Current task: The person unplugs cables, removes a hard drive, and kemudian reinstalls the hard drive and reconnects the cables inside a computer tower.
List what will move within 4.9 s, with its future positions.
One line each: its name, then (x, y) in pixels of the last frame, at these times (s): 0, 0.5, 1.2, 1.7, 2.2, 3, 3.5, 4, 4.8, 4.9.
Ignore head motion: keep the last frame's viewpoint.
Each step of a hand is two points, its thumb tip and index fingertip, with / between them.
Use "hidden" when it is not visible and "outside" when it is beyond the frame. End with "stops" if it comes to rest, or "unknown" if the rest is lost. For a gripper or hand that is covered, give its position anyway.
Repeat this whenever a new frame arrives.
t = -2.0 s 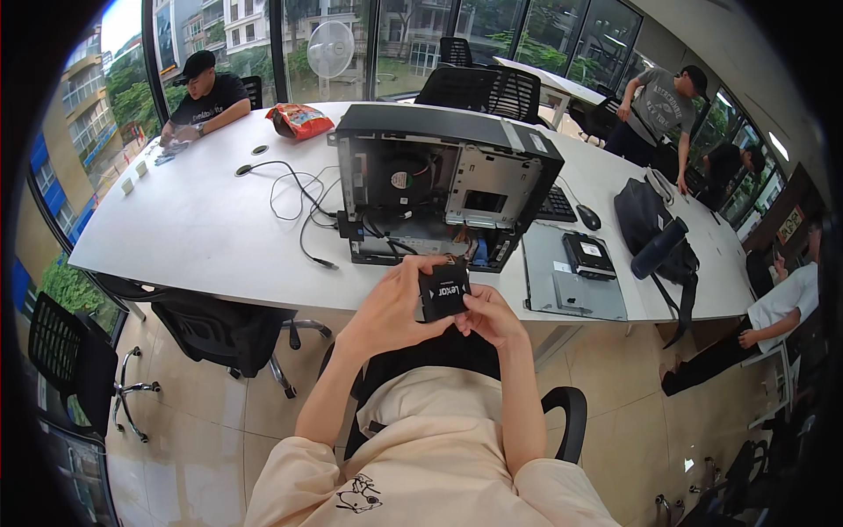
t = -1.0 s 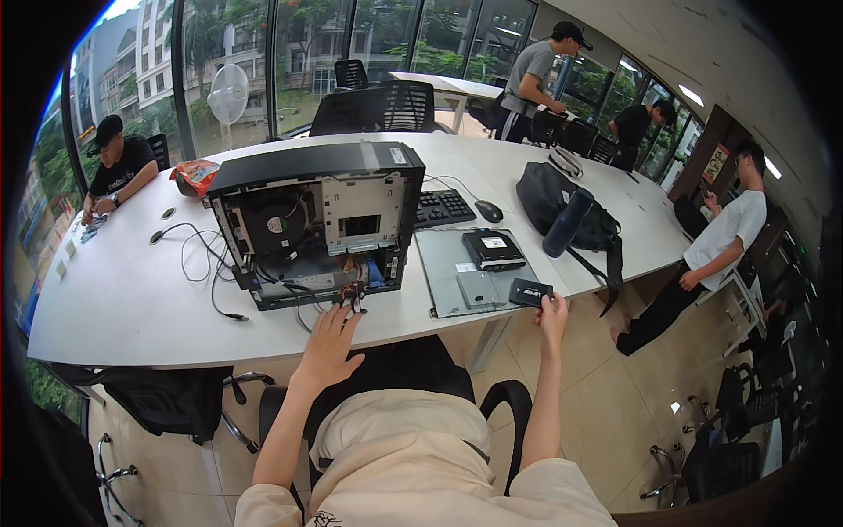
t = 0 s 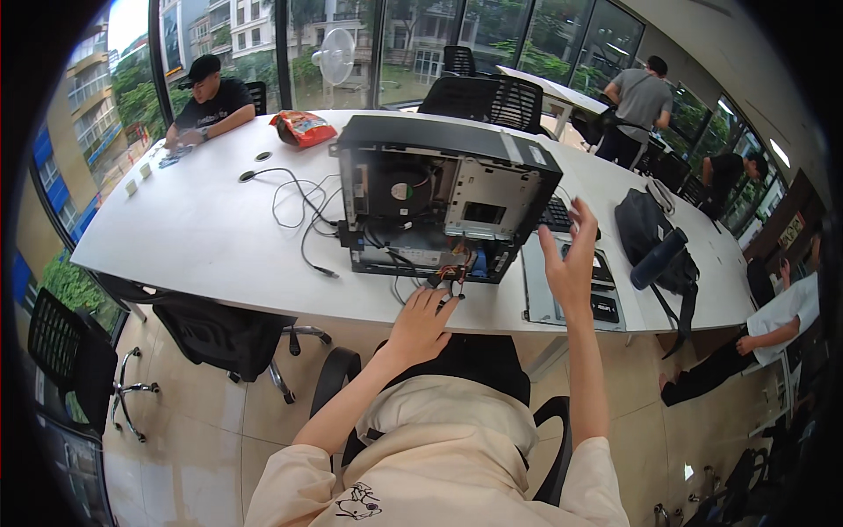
black SATA data cable: (402, 261) (389, 265) (390, 274) (401, 269) (391, 258) (374, 262) (406, 277) (401, 302) (421, 283) (417, 284)
black SATA data cable: (396, 289) hidden hidden hidden (447, 283) (490, 294) hidden hidden hidden hidden
left hand: (447, 333)/(456, 299) (419, 297)/(412, 292) (451, 339)/(449, 328) (439, 338)/(465, 341) (428, 296)/(442, 280) (340, 286)/(340, 281) (443, 314)/(443, 305) (402, 307)/(389, 303) (423, 304)/(409, 296) (421, 299)/(405, 295)
right hand: (546, 231)/(577, 202) (499, 172)/(511, 151) (501, 170)/(511, 150) (505, 177)/(514, 151) (450, 300)/(457, 271) (496, 302)/(497, 297) (455, 329)/(460, 321) (542, 286)/(552, 277) (570, 275)/(608, 267) (571, 276)/(608, 267)

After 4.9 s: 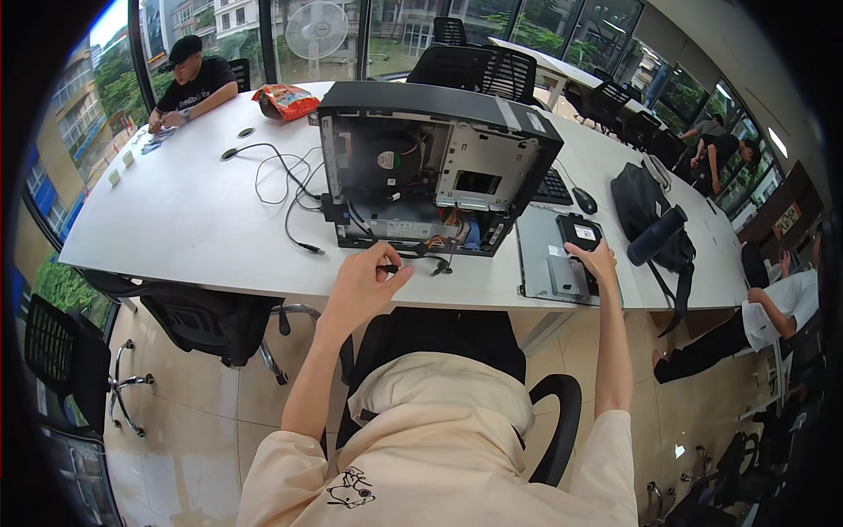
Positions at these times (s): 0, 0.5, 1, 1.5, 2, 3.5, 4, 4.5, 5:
black Lexar SSD: (591, 283) (593, 281) (600, 284) (607, 277) (517, 274) (460, 322) (457, 316) (447, 325) (455, 317)
black SATA data cable: (406, 258) (383, 251) (401, 255) (391, 251) (397, 248) (395, 265) (415, 257) (398, 267) (402, 261)
left hand: (410, 275)/(393, 271) (417, 298)/(414, 282) (427, 293)/(431, 284) (423, 285)/(431, 279) (425, 280)/(431, 266) (425, 291)/(438, 289) (441, 289)/(443, 290) (430, 293)/(430, 293) (433, 289)/(435, 287)
right hand: (566, 249)/(603, 241) (598, 268)/(604, 260) (596, 291)/(605, 272) (604, 276)/(618, 268) (529, 275)/(528, 265) (458, 332)/(460, 303) (463, 322)/(460, 301) (457, 320)/(450, 299) (459, 319)/(453, 299)

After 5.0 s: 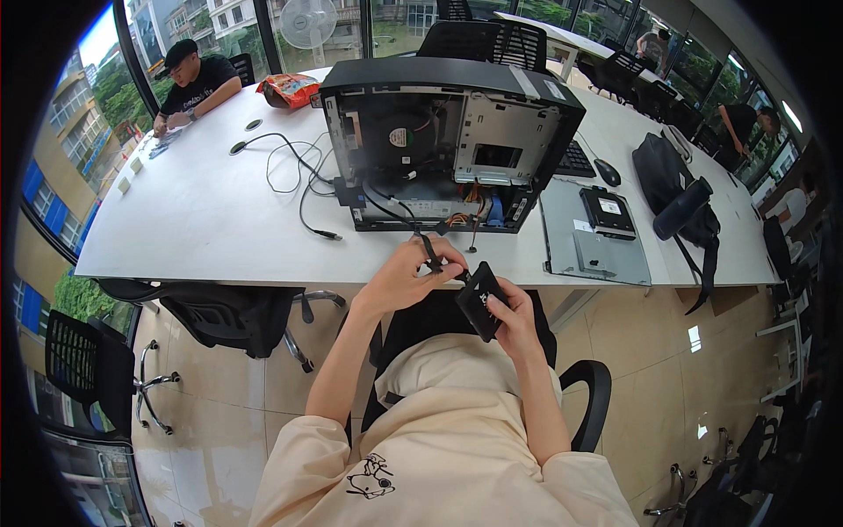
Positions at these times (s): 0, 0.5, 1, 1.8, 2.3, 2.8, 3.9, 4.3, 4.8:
black Lexar SSD: (482, 300) (478, 302) (481, 307) (483, 306) (483, 304) (480, 304) (515, 290) (505, 298) (499, 301)
black SATA data cable: (424, 241) (421, 246) (419, 246) (415, 248) (426, 244) (419, 248) (473, 230) (448, 232) (427, 242)
left hand: (458, 269)/(460, 267) (452, 274)/(455, 270) (452, 281)/(453, 278) (452, 281)/(450, 276) (460, 279)/(459, 274) (456, 280)/(454, 275) (456, 265)/(454, 249) (478, 255)/(471, 253) (451, 252)/(445, 247)

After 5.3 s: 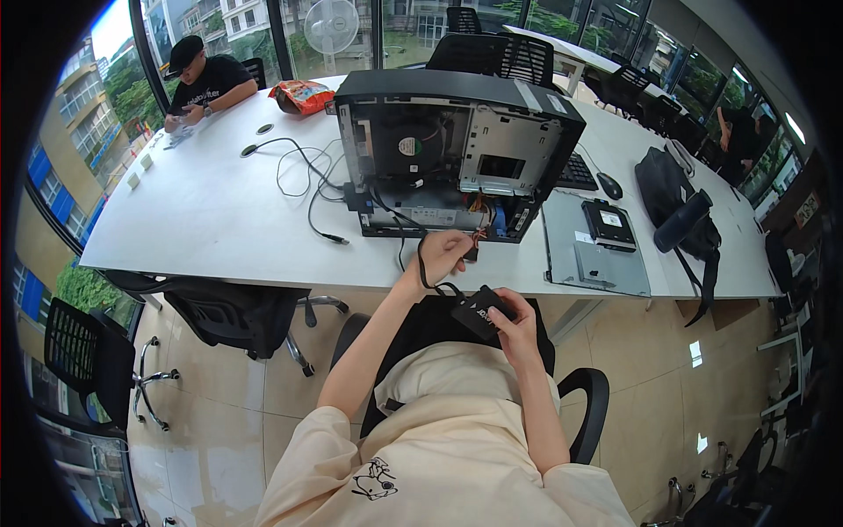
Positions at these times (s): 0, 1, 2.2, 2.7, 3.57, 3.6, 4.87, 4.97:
black Lexar SSD: (482, 312) (500, 292) stops
black SATA data cable: (421, 250) (429, 242) stops
left hand: (467, 238)/(469, 242) (482, 247)/(474, 249) (488, 248)/(483, 256) (487, 249)/(482, 256) stops
right hand: (489, 311)/(493, 291) (506, 285)/(509, 272) (512, 282)/(516, 271) (509, 281)/(513, 272) stops

